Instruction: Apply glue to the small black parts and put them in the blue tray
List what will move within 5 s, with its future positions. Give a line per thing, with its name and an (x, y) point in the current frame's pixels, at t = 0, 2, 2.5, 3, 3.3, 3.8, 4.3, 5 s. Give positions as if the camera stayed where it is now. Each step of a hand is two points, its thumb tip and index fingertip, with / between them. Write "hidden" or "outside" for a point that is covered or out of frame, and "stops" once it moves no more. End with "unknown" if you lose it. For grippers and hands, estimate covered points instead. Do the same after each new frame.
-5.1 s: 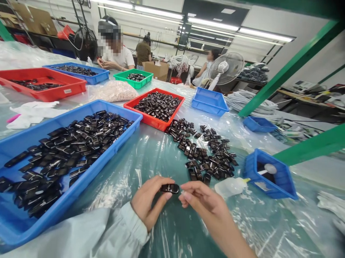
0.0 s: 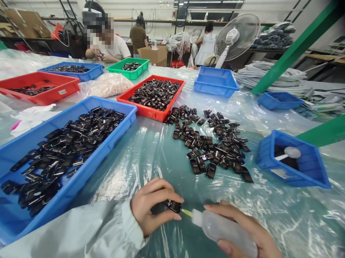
translucent glue bottle with yellow nozzle: hidden hidden hidden (229, 224) (231, 225) (247, 206) (243, 185) (243, 186)
small glossy black part: (172, 206) (178, 208) (177, 206) (178, 207) (179, 209) (169, 192) (166, 188) (158, 180)
left hand: (183, 212)/(184, 200) (183, 219)/(185, 205) (175, 206)/(185, 197) (174, 208)/(186, 199) (176, 209)/(186, 199) (166, 195)/(175, 184) (165, 187)/(169, 181) (160, 181)/(164, 175)

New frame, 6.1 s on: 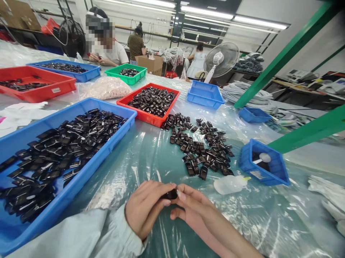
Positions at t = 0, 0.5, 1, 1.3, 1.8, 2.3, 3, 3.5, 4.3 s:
translucent glue bottle with yellow nozzle: (230, 184) (230, 184) (230, 184) (230, 184) (231, 186) (226, 185) (230, 192) (228, 192) (206, 201)
small glossy black part: (170, 194) (175, 204) hidden hidden hidden hidden hidden hidden hidden
small glossy black part: hidden hidden hidden hidden hidden hidden hidden (169, 167) (176, 177)
left hand: (168, 198)/(177, 186) (172, 208)/(182, 195) (178, 234)/(203, 212) (102, 142)/(91, 111) (190, 123)/(187, 119) (185, 128)/(184, 123) (176, 134)/(174, 131) (166, 166)/(168, 164) (178, 192)/(173, 204)
right hand: (180, 192)/(175, 194) (185, 205)/(180, 195) (217, 248)/(188, 221) (276, 203)/(286, 189) (221, 187)/(221, 175) (219, 187)/(216, 176) (221, 191)/(218, 181) (220, 194)/(219, 185) (202, 206)/(195, 189)

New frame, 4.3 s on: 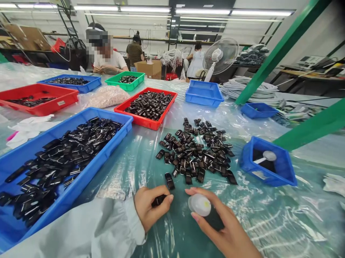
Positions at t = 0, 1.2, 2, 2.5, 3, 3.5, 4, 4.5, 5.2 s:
translucent glue bottle with yellow nozzle: (199, 205) (204, 217) (214, 223) stops
small glossy black part: (160, 200) (163, 208) (165, 204) (167, 204) (169, 209) (171, 213) stops
left hand: (171, 196)/(167, 208) (170, 201)/(168, 207) (175, 205)/(176, 197) (179, 210)/(174, 193) (183, 216)/(173, 207) (187, 225)/(177, 211) (187, 225)/(177, 212) (187, 227)/(178, 213) (186, 224)/(176, 215)
right hand: (196, 210)/(189, 192) (200, 224)/(192, 198) (207, 221)/(202, 203) unknown

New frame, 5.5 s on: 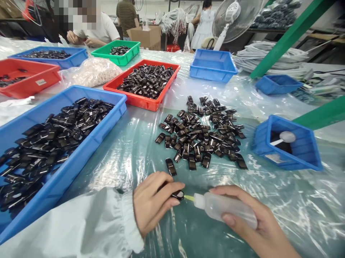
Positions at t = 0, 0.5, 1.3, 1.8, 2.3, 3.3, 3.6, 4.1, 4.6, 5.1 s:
translucent glue bottle with yellow nozzle: (225, 209) (224, 208) (223, 207) (228, 195) (226, 178) (226, 178) (226, 178) (226, 178) (226, 178) (223, 180)
small glossy black part: (177, 195) (176, 195) (176, 195) (165, 174) (160, 168) (170, 192) (172, 198) (172, 203) hidden hidden
left hand: (178, 198)/(183, 186) (180, 200)/(182, 187) (181, 201)/(182, 188) (164, 177)/(171, 170) (158, 170)/(166, 164) (172, 200)/(179, 185) (173, 204)/(181, 189) (177, 214)/(186, 197) (114, 145)/(110, 123) (173, 176)/(173, 162)
right hand: (218, 206)/(212, 195) (217, 206)/(212, 194) (217, 206)/(212, 194) (223, 193)/(216, 178) (235, 207)/(259, 194) (179, 193)/(180, 198) (179, 195)/(183, 196) (177, 199)/(173, 204) (272, 190)/(291, 170) (215, 181)/(214, 169)

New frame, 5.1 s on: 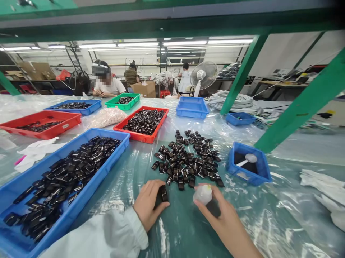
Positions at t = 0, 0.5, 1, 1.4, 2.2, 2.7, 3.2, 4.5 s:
translucent glue bottle with yellow nozzle: (203, 195) (199, 201) (199, 202) (199, 201) (198, 203) (198, 215) (198, 219) (200, 218)
small glossy black part: (163, 193) (153, 189) (153, 191) (150, 189) (153, 197) (160, 202) (161, 204) (164, 213)
left hand: (167, 197)/(166, 184) (156, 192)/(157, 180) (154, 194)/(156, 188) (154, 186)/(155, 192) (158, 197)/(162, 189) (160, 202)/(167, 200) (161, 205)/(168, 198) (168, 216)/(172, 204)
right hand: (198, 197)/(198, 188) (194, 204)/(195, 192) (194, 207)/(194, 193) (193, 207)/(194, 194) (194, 208)/(193, 193) (195, 217)/(188, 203) (193, 220)/(186, 208) (197, 214)/(192, 210)

